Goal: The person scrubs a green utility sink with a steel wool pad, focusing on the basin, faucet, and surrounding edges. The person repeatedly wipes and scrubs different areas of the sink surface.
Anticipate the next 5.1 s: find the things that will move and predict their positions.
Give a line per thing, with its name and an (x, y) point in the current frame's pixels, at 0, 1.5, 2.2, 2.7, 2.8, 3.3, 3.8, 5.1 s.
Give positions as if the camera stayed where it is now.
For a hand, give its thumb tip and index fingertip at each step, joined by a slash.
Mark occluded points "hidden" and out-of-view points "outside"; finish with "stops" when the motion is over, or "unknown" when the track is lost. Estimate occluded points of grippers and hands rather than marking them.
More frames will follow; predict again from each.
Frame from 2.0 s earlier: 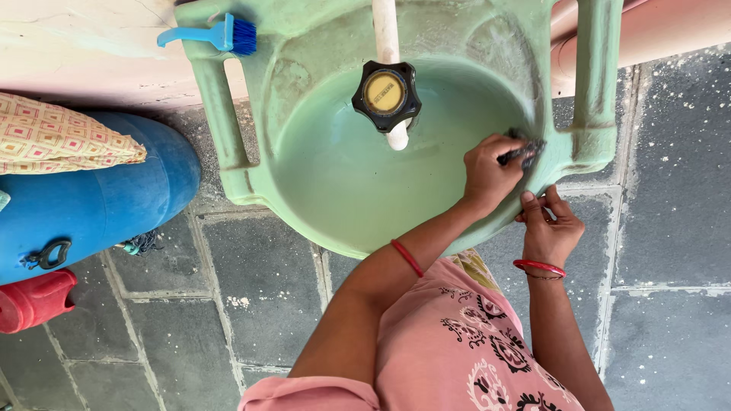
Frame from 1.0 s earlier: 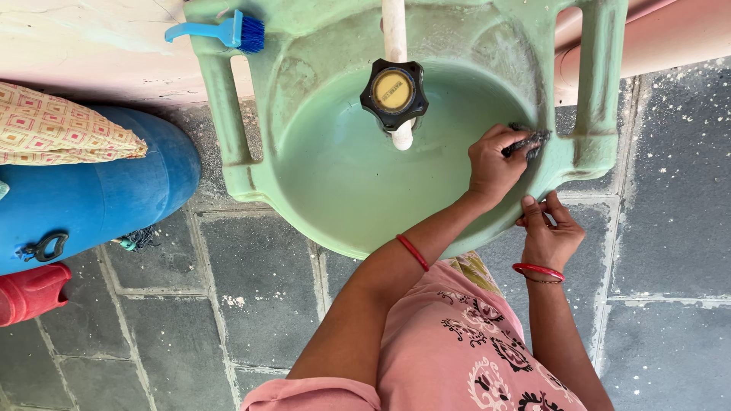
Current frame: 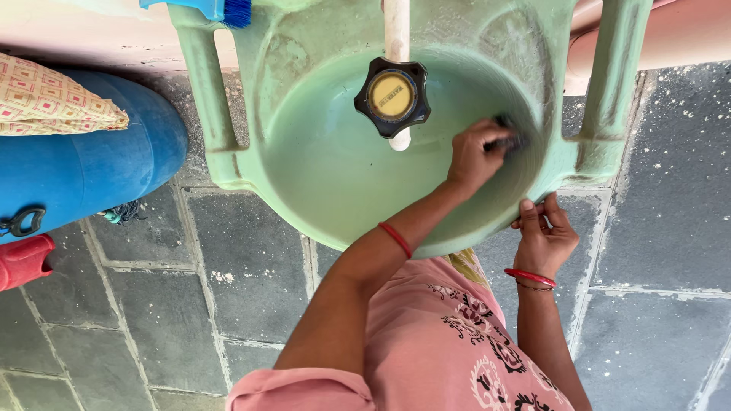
dark steel wool pad: (507, 137) (424, 209) (453, 158) (350, 167) (394, 146) (335, 100) (481, 201) (298, 153)
left hand: (504, 146)/(512, 131) (424, 212)/(425, 205) (440, 158)/(452, 159) (350, 155)/(354, 157) (393, 139)/(396, 138) (355, 114)/(356, 112) (486, 203)/(481, 195) (323, 167)/(326, 168)
right hand: (526, 203)/(541, 189) (543, 205)/(550, 186) (540, 207)/(546, 190) (543, 204)/(549, 187) (546, 203)/(551, 188) (545, 207)/(552, 189) (547, 204)/(553, 189) (546, 200)/(555, 182)

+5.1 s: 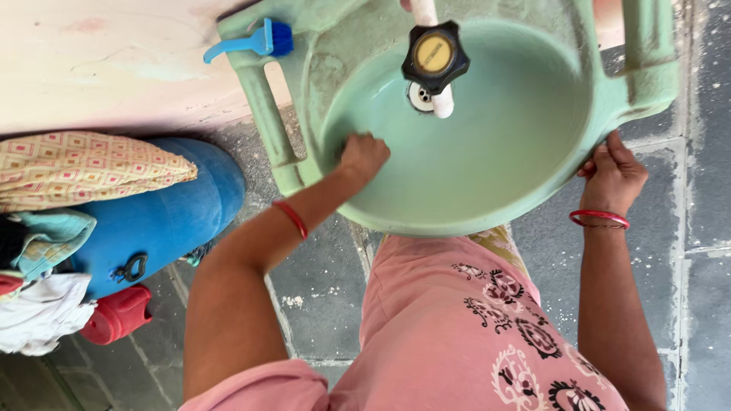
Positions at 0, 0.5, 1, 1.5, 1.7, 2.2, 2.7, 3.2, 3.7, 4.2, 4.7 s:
dark steel wool pad: (344, 150) (337, 147) (362, 189) (372, 193) (376, 195) (387, 200) (478, 211) (359, 198) (379, 207) (560, 179) (518, 211)
left hand: (368, 159)/(371, 160) (326, 151)/(328, 153) (351, 182)/(357, 180) (350, 176)/(355, 172) (360, 182)/(363, 179) (374, 197)/(376, 193) (469, 223)/(483, 221) (359, 222)/(369, 200) (358, 220)/(384, 203) (546, 198)/(561, 168) (502, 229)/(518, 205)
right hand: (600, 145)/(606, 125) (600, 146)/(608, 124) (598, 144)/(605, 123) (604, 150)/(608, 126) (601, 148)/(604, 126) (607, 143)/(599, 144) (610, 133)/(594, 131) (616, 131)/(596, 130) (624, 138)/(606, 148) (605, 143)/(607, 122) (607, 145)/(618, 121)

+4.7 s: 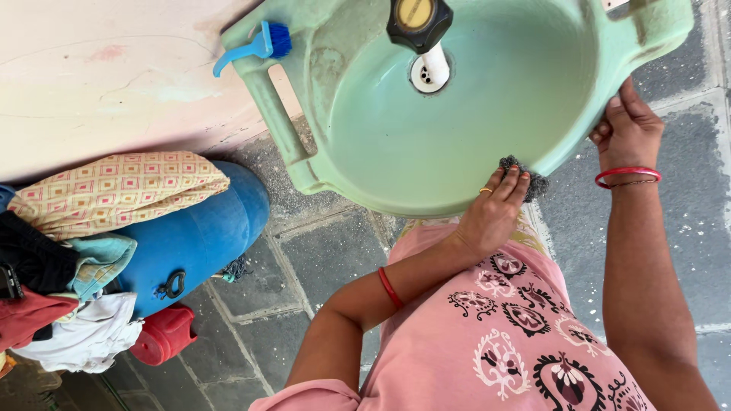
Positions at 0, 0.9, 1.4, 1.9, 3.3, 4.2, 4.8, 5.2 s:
dark steel wool pad: (524, 179) (597, 5) outside (583, 33) outside outside outside outside
left hand: (511, 200)/(524, 173) (596, 33)/(596, 7) (594, 8)/(577, 2) (596, 49)/(586, 29) outside outside outside outside
right hand: (609, 100)/(616, 73) (617, 94)/(619, 73) stops

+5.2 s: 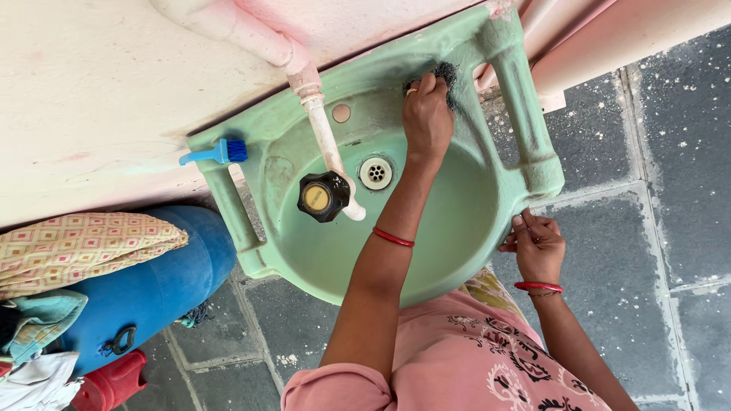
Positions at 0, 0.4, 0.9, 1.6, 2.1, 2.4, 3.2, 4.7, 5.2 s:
dark steel wool pad: (440, 79) (449, 82) (459, 45) (471, 45) (444, 60) (412, 72) (451, 57) (478, 105) (453, 88)
left hand: (439, 90)/(443, 86) (443, 96)/(449, 89) (478, 55)/(474, 63) (468, 58)/(471, 65) (467, 53)/(471, 59) (436, 72)/(437, 78) (467, 72)/(467, 82) (470, 125)/(481, 108) (445, 111)/(455, 89)

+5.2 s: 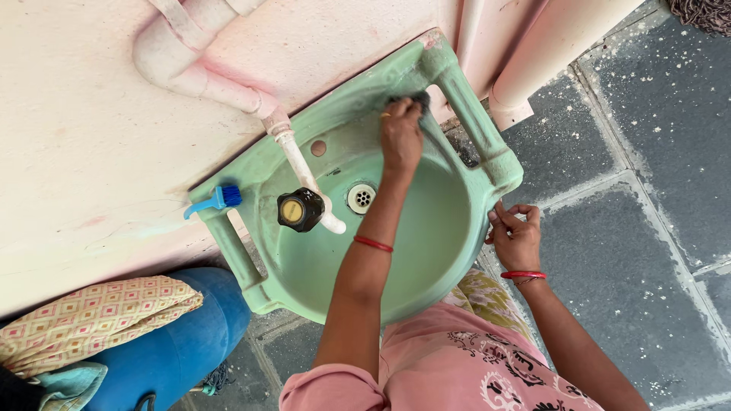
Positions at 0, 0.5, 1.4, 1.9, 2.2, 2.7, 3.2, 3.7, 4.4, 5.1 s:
dark steel wool pad: (415, 103) (398, 89) (444, 131) (426, 105) (435, 122) (411, 74) (431, 119) (385, 117) (464, 194) (445, 152)
left hand: (411, 124)/(417, 103) (401, 109)/(400, 89) (446, 155)/(450, 133) (422, 119)/(427, 102) (433, 141)/(439, 122) (417, 86)/(420, 87) (424, 132)/(431, 113) (390, 129)/(391, 114) (467, 202)/(465, 192) (452, 171)/(449, 152)

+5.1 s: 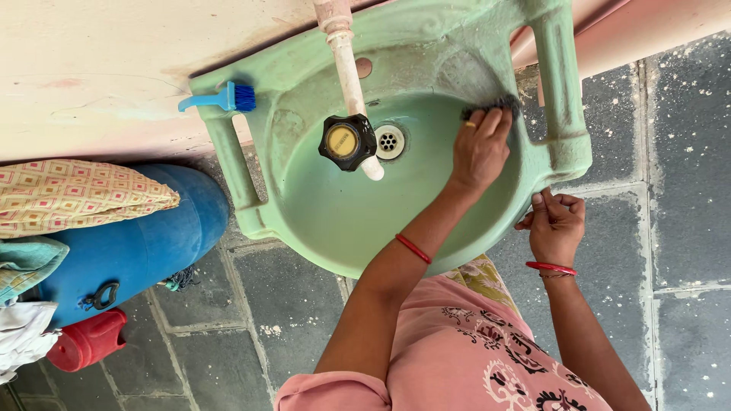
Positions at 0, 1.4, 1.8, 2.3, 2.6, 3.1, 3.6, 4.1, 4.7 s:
dark steel wool pad: (499, 110) (530, 125) (531, 50) (544, 88) (538, 92) (525, 96) (518, 38) outside (523, 49)
left hand: (500, 133)/(505, 111) (364, 202)/(348, 183) (340, 247)/(336, 227) (338, 244)/(322, 225) (338, 244)/(317, 226) (332, 243)/(313, 225) (330, 244)/(308, 228) stops
right hand: (536, 196)/(534, 190) (532, 147)/(539, 129) (545, 59)/(549, 49) (532, 115)/(552, 104) (537, 109)/(540, 83) (535, 109)/(526, 100) (544, 45)/(530, 37) (536, 17)/(519, 8) (548, 59)/(532, 50)

